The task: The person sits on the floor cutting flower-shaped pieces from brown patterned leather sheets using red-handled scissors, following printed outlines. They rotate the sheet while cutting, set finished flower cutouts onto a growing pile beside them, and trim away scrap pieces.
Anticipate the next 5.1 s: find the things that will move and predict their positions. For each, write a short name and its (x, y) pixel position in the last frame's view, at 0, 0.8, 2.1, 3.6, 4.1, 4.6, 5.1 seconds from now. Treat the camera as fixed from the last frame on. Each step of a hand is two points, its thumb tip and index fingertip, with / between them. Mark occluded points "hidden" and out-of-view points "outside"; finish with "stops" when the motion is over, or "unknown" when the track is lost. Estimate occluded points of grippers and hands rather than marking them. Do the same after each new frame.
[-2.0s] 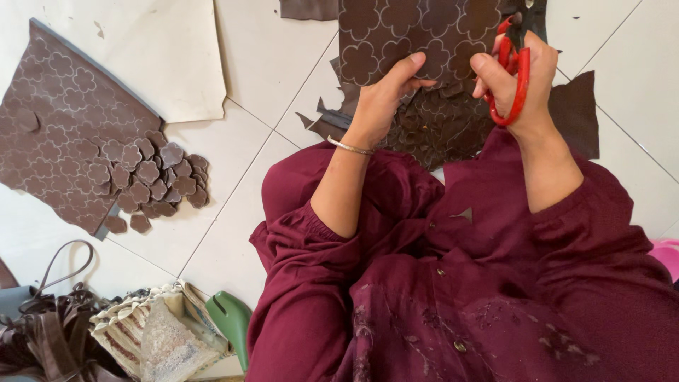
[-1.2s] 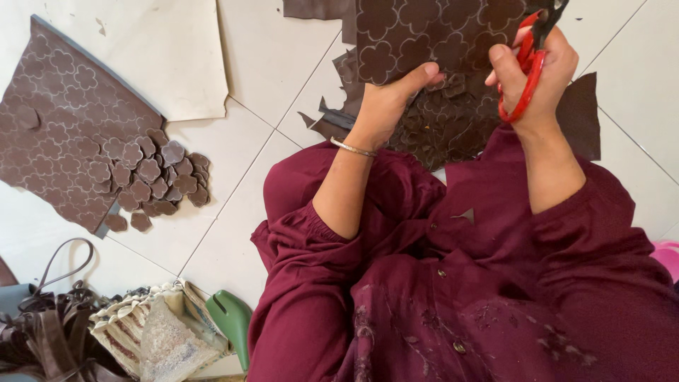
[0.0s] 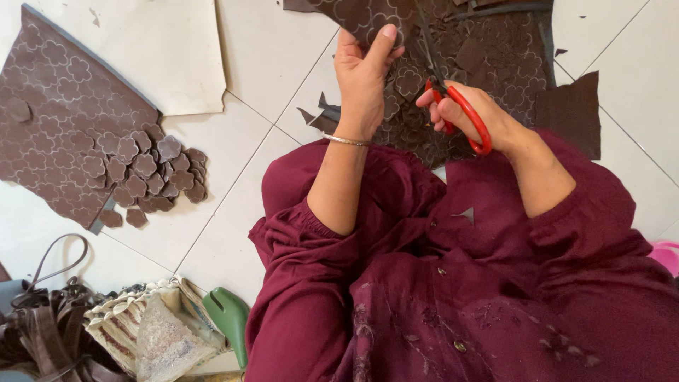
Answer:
red-handled scissors: (443, 87) (445, 84) (458, 80) (453, 98) stops
brown flower-patterned leather sheet: (369, 17) (383, 21) (393, 27) (398, 35) (407, 39) (414, 42) (417, 43)
left hand: (387, 30)/(379, 16) (412, 43)/(404, 27) (407, 41)/(400, 22) (400, 43)/(397, 31) (409, 56)/(406, 38) (417, 63)/(412, 37) (416, 62)/(404, 34)
right hand: (443, 101)/(424, 105) (454, 104)/(429, 104) (462, 99)/(456, 110) (467, 116)/(447, 125) (483, 123)/(455, 131) (480, 123)/(448, 127) (472, 120)/(451, 126)

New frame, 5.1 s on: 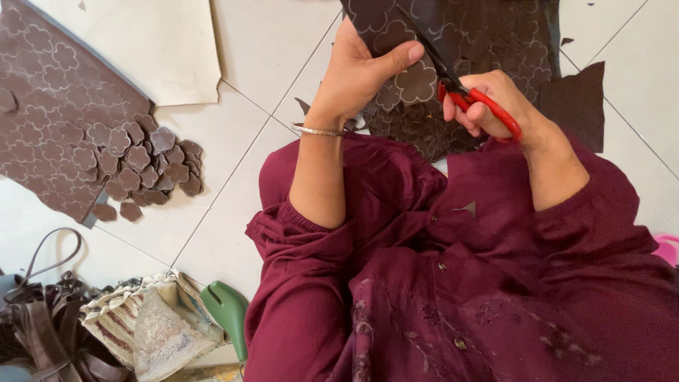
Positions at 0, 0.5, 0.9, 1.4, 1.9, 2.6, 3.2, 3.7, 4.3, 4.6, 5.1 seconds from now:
red-handled scissors: (454, 89) (454, 91) (457, 95) (462, 97) (464, 100) (464, 98) (461, 93) (459, 90) stops
brown flower-patterned leather sheet: (419, 30) (427, 31) (437, 33) (447, 30) (442, 26) (447, 37) (451, 41) (452, 43) (454, 43) stops
left hand: (418, 50)/(406, 20) (424, 51)/(407, 16) (431, 57)/(418, 23) (438, 64)/(424, 38) (417, 37)/outside (425, 48)/outside (426, 56)/outside (424, 61)/outside (426, 67)/outside (425, 70)/outside (428, 67)/(424, 9)
right hand: (475, 111)/(453, 117) (468, 108)/(445, 117) (469, 107)/(445, 117) (473, 109)/(444, 118) (458, 110)/(443, 115) (469, 113)/(459, 122) (472, 110)/(464, 125) (477, 107)/(466, 127) (480, 102)/(473, 122) (487, 105)/(468, 115) (478, 111)/(456, 126)

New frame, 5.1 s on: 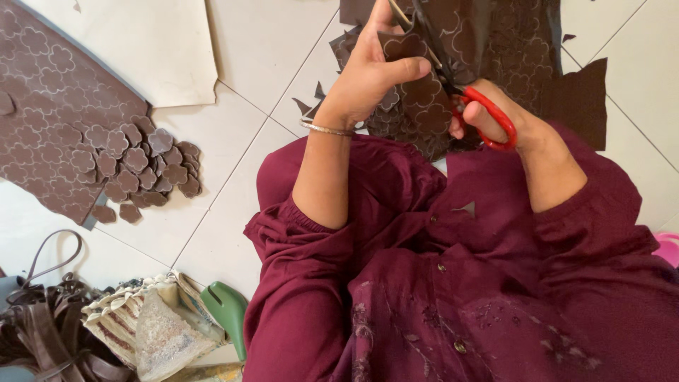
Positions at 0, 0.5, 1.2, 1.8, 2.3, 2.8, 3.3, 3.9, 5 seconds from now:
red-handled scissors: (454, 89) (455, 91) (453, 90) (489, 55) (537, 32) (531, 33) (524, 32) (473, 49) (448, 70)
brown flower-patterned leather sheet: (456, 45) (455, 42) (456, 40) (475, 0) stops
small flower-outlined leather piece: hidden hidden hidden (425, 50) (457, 58) (451, 52) (427, 40) (390, 12) (413, 11)
left hand: (426, 66)/(423, 8) (426, 72)/outside (429, 77)/(430, 1) (404, 16)/(413, 5) (418, 66)/(434, 47) (434, 48)/(436, 50) (425, 46)/(431, 10) (402, 13)/outside (428, 20)/outside
right hand: (478, 111)/(456, 125) (478, 114)/(458, 123) (475, 109)/(471, 125) (455, 74)/(458, 73) (500, 34)/(499, 28) (493, 31)/(488, 37) (484, 40)/(486, 37) (469, 63)/(444, 60) (456, 101)/(425, 83)

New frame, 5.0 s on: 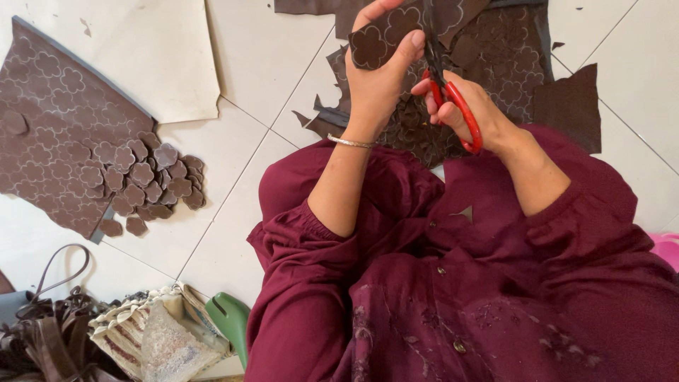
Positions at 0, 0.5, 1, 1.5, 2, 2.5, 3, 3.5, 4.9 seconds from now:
red-handled scissors: (439, 81) (443, 82) (444, 80) (445, 81) (443, 81) (443, 81) (442, 80) (444, 80) (453, 72)
small flower-outlined leather piece: (403, 27) (404, 27) (402, 28) (401, 31) (397, 32) (399, 41) (397, 42) (389, 41) (383, 27)
left hand: (418, 34)/(397, 3) (420, 36)/(397, 5) (416, 38)/(398, 8) (416, 39)/(397, 10) (413, 36)/(398, 13) (420, 43)/(406, 18) (420, 40)/(405, 18) (411, 41)/(399, 16) (389, 34)/(388, 17)
right hand: (447, 109)/(418, 93) (459, 103)/(428, 104) (463, 102)/(427, 105) (462, 102)/(435, 110) (469, 100)/(429, 110) (463, 98)/(434, 110) (458, 99)/(432, 109) (461, 94)/(440, 110) (439, 82)/(431, 76)

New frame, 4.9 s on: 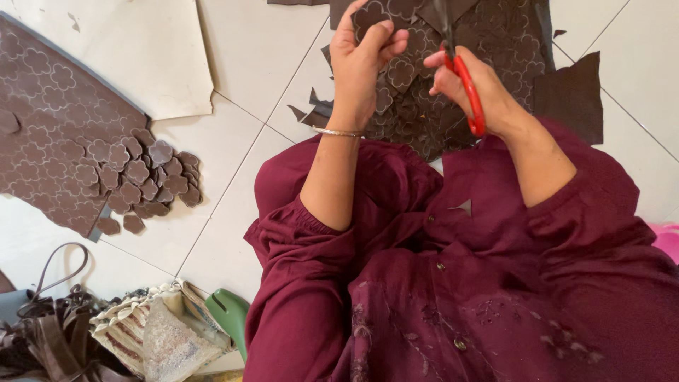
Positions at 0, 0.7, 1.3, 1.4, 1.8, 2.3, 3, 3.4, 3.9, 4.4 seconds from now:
red-handled scissors: (453, 62) (444, 62) (440, 73) (440, 73) (442, 73) (443, 72) (444, 74) (442, 72) (443, 68) (443, 66)
small flower-outlined leather piece: (380, 15) (369, 6) (401, 15) (401, 15) (400, 15) (401, 15) (399, 18) (396, 18) (392, 18) (389, 18)
left hand: (386, 22)/(385, 4) (372, 8)/outside (413, 27)/outside (414, 27)/outside (414, 26)/outside (415, 26)/(401, 5) (414, 27)/(400, 13) (412, 27)/(400, 10) (409, 26)/(397, 10) (404, 26)/(395, 10)
right hand: (439, 72)/(431, 65) (444, 95)/(418, 75) (444, 97)/(419, 89) (450, 96)/(422, 91) (459, 88)/(430, 99) (465, 87)/(434, 102) (458, 84)/(438, 105) (458, 83)/(440, 107) (458, 75)/(439, 108) (456, 71)/(442, 108)

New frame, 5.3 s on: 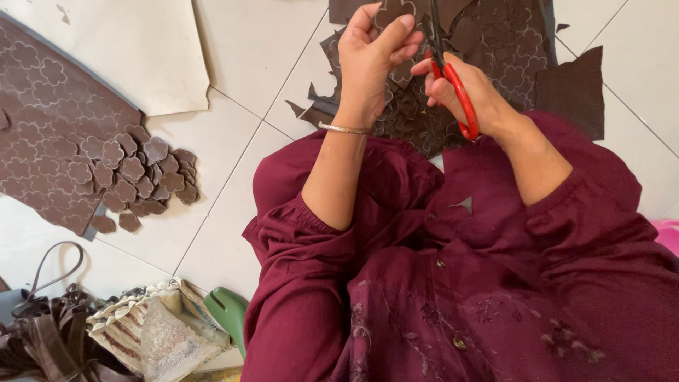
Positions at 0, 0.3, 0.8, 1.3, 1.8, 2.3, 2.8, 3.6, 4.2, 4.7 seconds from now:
red-handled scissors: (441, 66) (442, 67) (441, 68) (442, 65) (443, 66) (447, 64) (451, 63) (481, 46) (446, 61) (445, 63)
small flower-outlined leather piece: (395, 15) (408, 19) (409, 20) (408, 20) (411, 21) (404, 20) (397, 19) (435, 45) (398, 14) (406, 18)
left hand: (404, 20)/(397, 12) (411, 24)/(409, 23) (416, 21)/(411, 23) (416, 19)/(411, 20) (417, 20)/(413, 21) (410, 20)/(408, 20) (404, 20)/(402, 20) (431, 52)/(433, 36) (407, 20)/(396, 14) (415, 22)/(405, 16)
right hand: (433, 82)/(417, 73) (441, 82)/(414, 74) (444, 86)/(413, 78) (456, 80)/(424, 89) (454, 80)/(429, 91) (459, 78)/(439, 92) (467, 74)/(452, 97) (453, 54)/(452, 56) (441, 75)/(423, 70) (447, 81)/(424, 83)

